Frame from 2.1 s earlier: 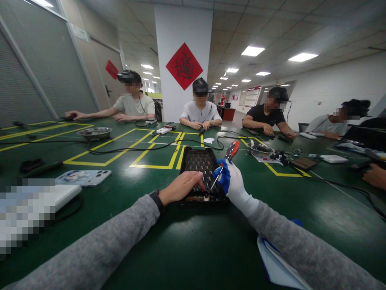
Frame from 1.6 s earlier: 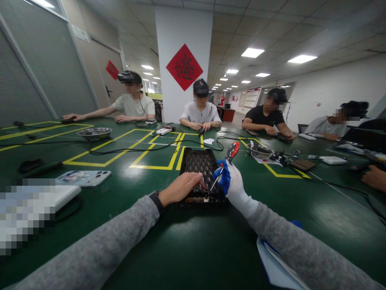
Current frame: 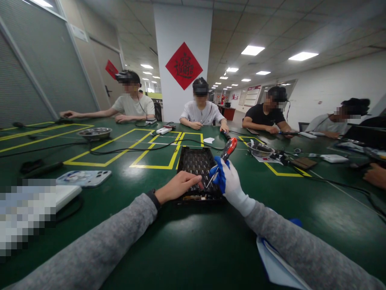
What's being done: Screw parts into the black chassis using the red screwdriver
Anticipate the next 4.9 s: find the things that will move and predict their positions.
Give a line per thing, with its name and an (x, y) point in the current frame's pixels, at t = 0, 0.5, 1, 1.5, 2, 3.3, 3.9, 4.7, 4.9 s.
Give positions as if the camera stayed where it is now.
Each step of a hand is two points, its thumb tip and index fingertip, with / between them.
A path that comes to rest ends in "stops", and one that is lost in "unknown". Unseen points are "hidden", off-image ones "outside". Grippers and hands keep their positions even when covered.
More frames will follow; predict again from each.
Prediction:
left hand: (202, 177)/(203, 189) (204, 181)/(206, 191) (200, 173)/(204, 187) (200, 173)/(203, 189) (203, 180)/(207, 192) (206, 187)/(206, 187) stops
right hand: (222, 160)/(218, 161) (223, 160)/(218, 161) (224, 160)/(219, 160) (223, 159)/(218, 160) (223, 160)/(219, 160) (219, 161)/(213, 156) (216, 160)/(213, 160) (218, 161)/(209, 160) (215, 162)/(213, 164)

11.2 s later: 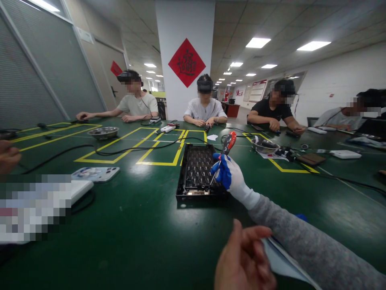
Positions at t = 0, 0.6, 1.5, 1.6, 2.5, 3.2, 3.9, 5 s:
red and black screwdriver: (225, 154) (226, 154) (224, 151) (224, 152) (220, 151) (220, 149) (223, 150) (246, 153)
left hand: (235, 227)/(255, 238) (227, 225)/(223, 235) (210, 182)/(209, 182) (209, 182)/(210, 182) (209, 184)/(210, 184) (209, 183)/(210, 182) (210, 185)/(209, 183) (198, 157)/(198, 169)
right hand: (226, 156)/(217, 156) (226, 155)/(217, 157) (222, 157)/(216, 155) (222, 156)/(214, 155) (218, 158)/(212, 155) (220, 158)/(214, 155) (222, 157)/(214, 154) (238, 157)/(235, 151)

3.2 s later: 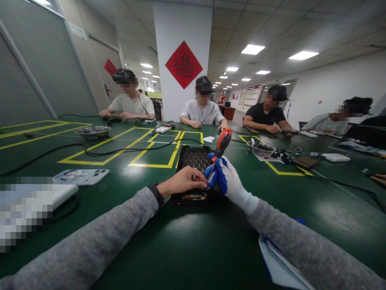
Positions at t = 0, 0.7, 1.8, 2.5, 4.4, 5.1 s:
red and black screwdriver: (219, 151) (222, 153) (245, 156) (169, 151) hidden hidden
black chassis tray: (197, 173) (197, 173) (197, 173) (197, 173) hidden (301, 192)
left hand: (207, 187)/(208, 185) (208, 189)/(207, 187) (195, 159)/(195, 171) (176, 154)/(172, 145) (172, 166)/(173, 164) (172, 166)/(174, 164)
right hand: (219, 160)/(213, 157) (221, 159)/(212, 156) (237, 159)/(234, 153) (231, 162)/(233, 155) unknown

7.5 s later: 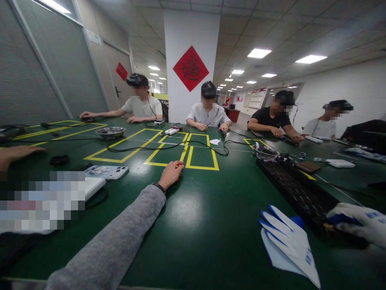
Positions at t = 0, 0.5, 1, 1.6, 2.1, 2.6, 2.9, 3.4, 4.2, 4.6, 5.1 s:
red and black screwdriver: hidden hidden hidden hidden hidden hidden (181, 165) (181, 165) (244, 168) (241, 170) (247, 168)
black chassis tray: (300, 192) (300, 193) (300, 194) (302, 194) (306, 192) (241, 188) (210, 181) stops
left hand: (183, 166)/(184, 164) (182, 165)/(184, 164) (182, 166)/(184, 164) (183, 165)/(184, 164) (183, 165)/(184, 164) (183, 165)/(184, 163) (184, 170)/(181, 162) (183, 168)/(182, 164) (190, 168)/(185, 177) (196, 174)/(190, 177) (206, 183)/(208, 178)

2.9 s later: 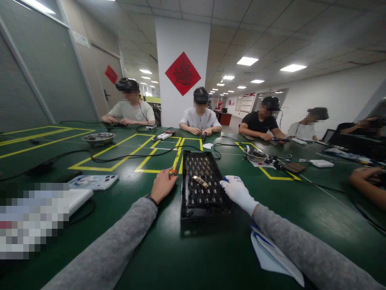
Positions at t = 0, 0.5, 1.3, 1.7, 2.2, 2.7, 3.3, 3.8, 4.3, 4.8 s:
red and black screwdriver: (173, 172) (174, 171) (234, 173) (232, 175) (237, 173) (241, 174) (234, 174) (223, 175) hidden hidden
left hand: (176, 176)/(174, 169) (176, 175)/(175, 170) (182, 175)/(177, 184) (188, 181)/(183, 184) (199, 189)/(201, 184) (203, 188)/(205, 183) (186, 174)/(184, 175) (183, 176)/(182, 177) (183, 176)/(184, 170) (183, 178)/(186, 170)
right hand: (222, 181)/(223, 186) (221, 181)/(223, 179) (236, 174)/(226, 173) (233, 175)/(225, 174) (237, 171)/(232, 169) (243, 171)/(235, 169) (239, 167)/(227, 171) (223, 179)/(228, 184) (220, 174)/(224, 171) (203, 174)/(207, 176)

